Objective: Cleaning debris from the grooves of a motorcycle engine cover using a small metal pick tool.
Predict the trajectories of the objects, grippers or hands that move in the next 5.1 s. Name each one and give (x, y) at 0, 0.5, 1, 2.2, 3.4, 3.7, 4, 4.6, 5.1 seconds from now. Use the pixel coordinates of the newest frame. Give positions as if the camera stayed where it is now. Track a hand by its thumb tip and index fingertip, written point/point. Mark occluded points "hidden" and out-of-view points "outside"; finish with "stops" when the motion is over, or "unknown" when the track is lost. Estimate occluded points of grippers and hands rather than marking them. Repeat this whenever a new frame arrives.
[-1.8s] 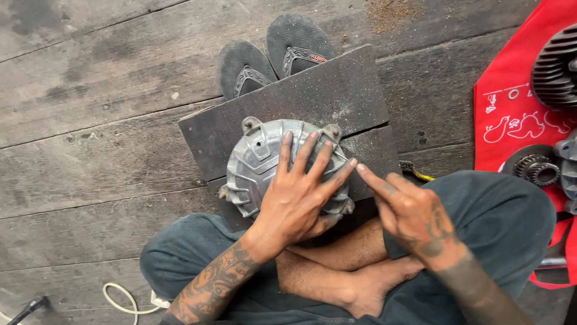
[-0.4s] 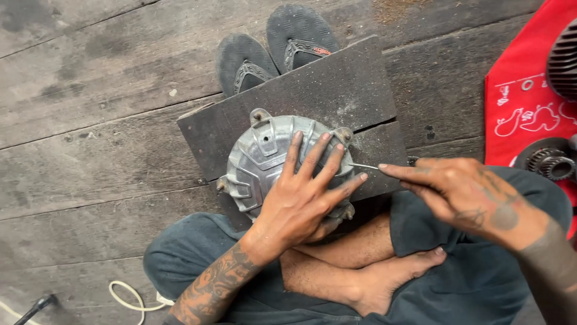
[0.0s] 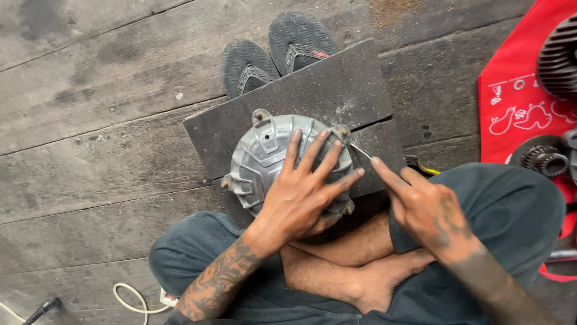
round ribbed silver engine cover: (289, 172) (299, 177) (303, 179) (297, 201) (286, 164) (288, 153) (286, 149) (281, 147) (277, 158)
thin metal pick tool: (371, 160) (437, 164) (495, 172) (503, 137) (477, 141) (434, 159) (414, 146) (394, 151) (395, 153)
left hand: (331, 212)/(363, 168) (353, 214)/(356, 146) (252, 203)/(219, 165) (272, 190)/(256, 161) (349, 167)/(340, 108) (350, 164)/(347, 112) (341, 176)/(353, 136) (345, 155)/(340, 105) (350, 170)/(339, 125)
right hand: (399, 193)/(375, 158) (440, 189)/(438, 166) (484, 193)/(494, 166) (501, 159)/(500, 132) (474, 172)/(479, 139) (433, 177)/(426, 151) (415, 157)/(411, 143) (395, 168)/(397, 134) (397, 168)/(398, 137)

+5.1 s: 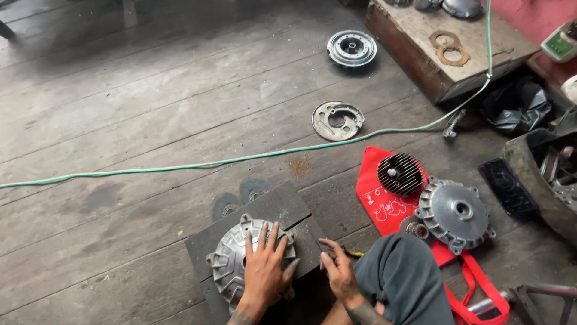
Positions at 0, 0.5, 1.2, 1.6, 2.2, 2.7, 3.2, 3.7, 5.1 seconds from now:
round ribbed silver engine cover: (252, 264) (252, 272) (255, 266) (255, 260) (254, 270) (254, 273) (253, 273) (254, 273) (248, 277)
thin metal pick tool: (321, 249) (326, 259) (327, 253) (316, 267) (309, 271) (311, 274) (312, 274) (313, 276) (329, 256)
left hand: (298, 263)/(284, 236) (296, 271)/(289, 251) (300, 279)/(293, 254) (293, 273)/(276, 243) (289, 285)/(273, 244) (288, 290)/(274, 246) (288, 290)/(274, 246) (288, 291)/(274, 247) (289, 284)/(283, 266)
right hand: (325, 257)/(319, 240) (330, 265)/(325, 254) (330, 259)/(326, 250) (323, 275)/(314, 265) (320, 279)/(309, 272) (323, 281)/(313, 275) (325, 278)/(312, 272) (326, 282)/(312, 277) (335, 266)/(329, 256)

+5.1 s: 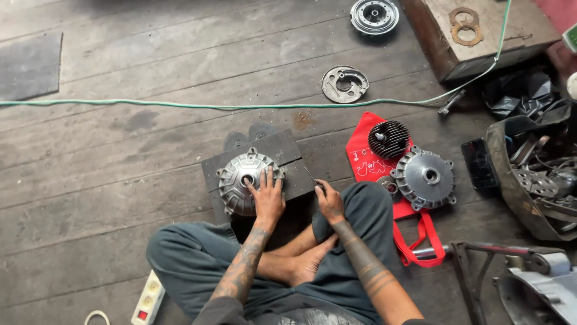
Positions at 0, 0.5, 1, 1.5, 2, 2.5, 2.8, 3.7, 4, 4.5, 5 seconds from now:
round ribbed silver engine cover: (250, 182) (246, 181) (246, 179) (245, 186) (251, 183) (252, 193) (257, 188) (257, 187) (257, 191) stops
thin metal pick tool: (315, 180) (307, 185) (305, 186) (309, 191) (318, 196) (305, 201) (294, 200) (291, 195) (293, 200) (333, 205) (329, 204)
left hand: (280, 195)/(278, 181) (278, 195)/(276, 182) (278, 193)/(274, 183) (275, 193)/(274, 188) (271, 185)/(263, 168) (271, 190)/(263, 179) (274, 188)/(265, 177) (275, 187)/(265, 176) (275, 190)/(266, 177) (269, 198)/(272, 184) (266, 197)/(247, 185)
right hand: (317, 187)/(315, 180) (311, 192)/(308, 185) (308, 192)/(305, 186) (310, 194)/(307, 187) (322, 201)/(318, 194) (308, 216)/(306, 202) (298, 209)/(292, 199) (298, 207)/(292, 194) (300, 209)/(291, 199) (336, 215)/(332, 203) (330, 212)/(327, 199)

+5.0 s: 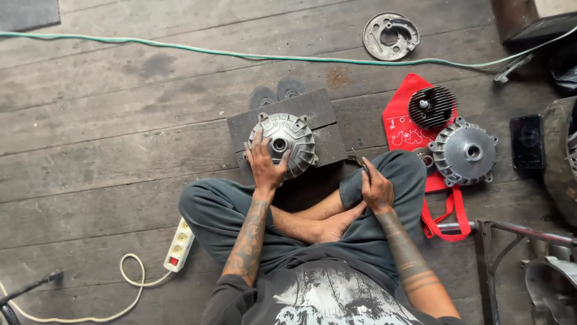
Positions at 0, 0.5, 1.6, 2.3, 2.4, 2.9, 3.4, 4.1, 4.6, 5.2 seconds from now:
round ribbed silver engine cover: (280, 146) (281, 146) (279, 145) (272, 147) (270, 145) (270, 148) (274, 145) (271, 139) (279, 148) (278, 139)
thin metal pick tool: (364, 164) (361, 163) (359, 165) (360, 169) (360, 169) (360, 168) (351, 163) (331, 154) (340, 163) (325, 161)
left hand: (293, 152)/(271, 137) (295, 156)/(282, 147) (292, 157)/(279, 144) (286, 155)/(265, 130) (284, 153)/(262, 131) (280, 161)/(266, 142) (275, 156)/(273, 148) (292, 155)/(271, 125) (278, 184)/(272, 139) (293, 170)/(268, 130)
right hand: (364, 173)/(362, 158) (362, 172)/(361, 158) (361, 173)/(360, 159) (361, 177)/(359, 163) (362, 177)/(360, 163) (362, 177)/(360, 163) (352, 171)/(351, 157) (334, 164)/(332, 151) (341, 174)/(338, 160) (328, 171)/(324, 158)

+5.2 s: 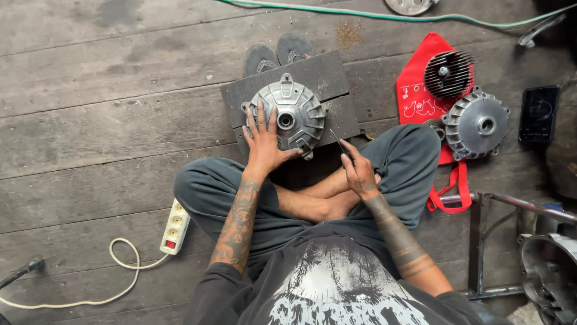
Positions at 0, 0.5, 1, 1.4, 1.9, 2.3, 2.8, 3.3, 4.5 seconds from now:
round ribbed silver engine cover: (286, 118) (286, 116) (286, 118) (285, 116) (288, 118) (287, 117) (290, 125) (278, 114) (275, 122)
thin metal pick tool: (341, 144) (334, 131) (334, 133) (336, 128) (337, 131) (331, 135) (334, 138) (372, 152) (359, 149)
left hand: (304, 154)/(274, 106) (303, 156)/(274, 106) (298, 158)/(275, 106) (297, 157)/(273, 106) (294, 159)/(272, 107) (295, 157)/(271, 106) (296, 160)/(275, 110) (294, 152)/(255, 119) (282, 132)/(258, 106)
right hand: (345, 156)/(340, 141) (341, 144)/(333, 132) (345, 144)/(335, 134) (348, 137)/(337, 127) (349, 141)/(338, 130) (340, 146)/(329, 136) (343, 150)/(332, 137) (375, 166)/(370, 151) (361, 159)/(359, 145)

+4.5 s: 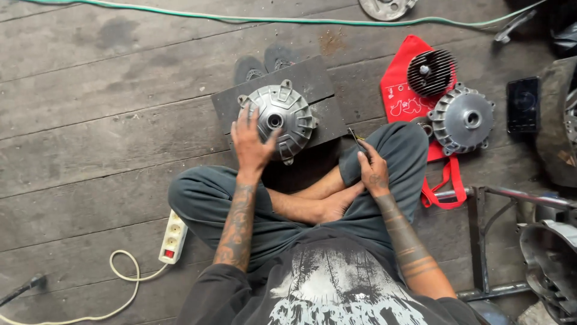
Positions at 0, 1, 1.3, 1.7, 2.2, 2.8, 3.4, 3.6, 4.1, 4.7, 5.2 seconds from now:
thin metal pick tool: (360, 144) (313, 108) (335, 88) (323, 109) (320, 115) (316, 117) (315, 116) (314, 114) (315, 112) (313, 109) (340, 99)
left hand: (283, 131)/(259, 108) (302, 124)/(274, 102) (299, 126)/(273, 103) (319, 144)/(315, 112) (320, 138)/(316, 110) (310, 147)/(315, 107) (309, 142)/(314, 105) (308, 146)/(313, 103) (310, 147)/(314, 106) stops
right hand: (362, 154)/(359, 140) (325, 118)/(314, 105) (341, 101)/(335, 86) (331, 118)/(324, 109) (333, 127)/(324, 111) (328, 131)/(319, 115) (326, 131)/(318, 114) (324, 129)/(316, 110) (325, 128)/(314, 113) (324, 122)/(313, 110) (346, 112)/(340, 100)

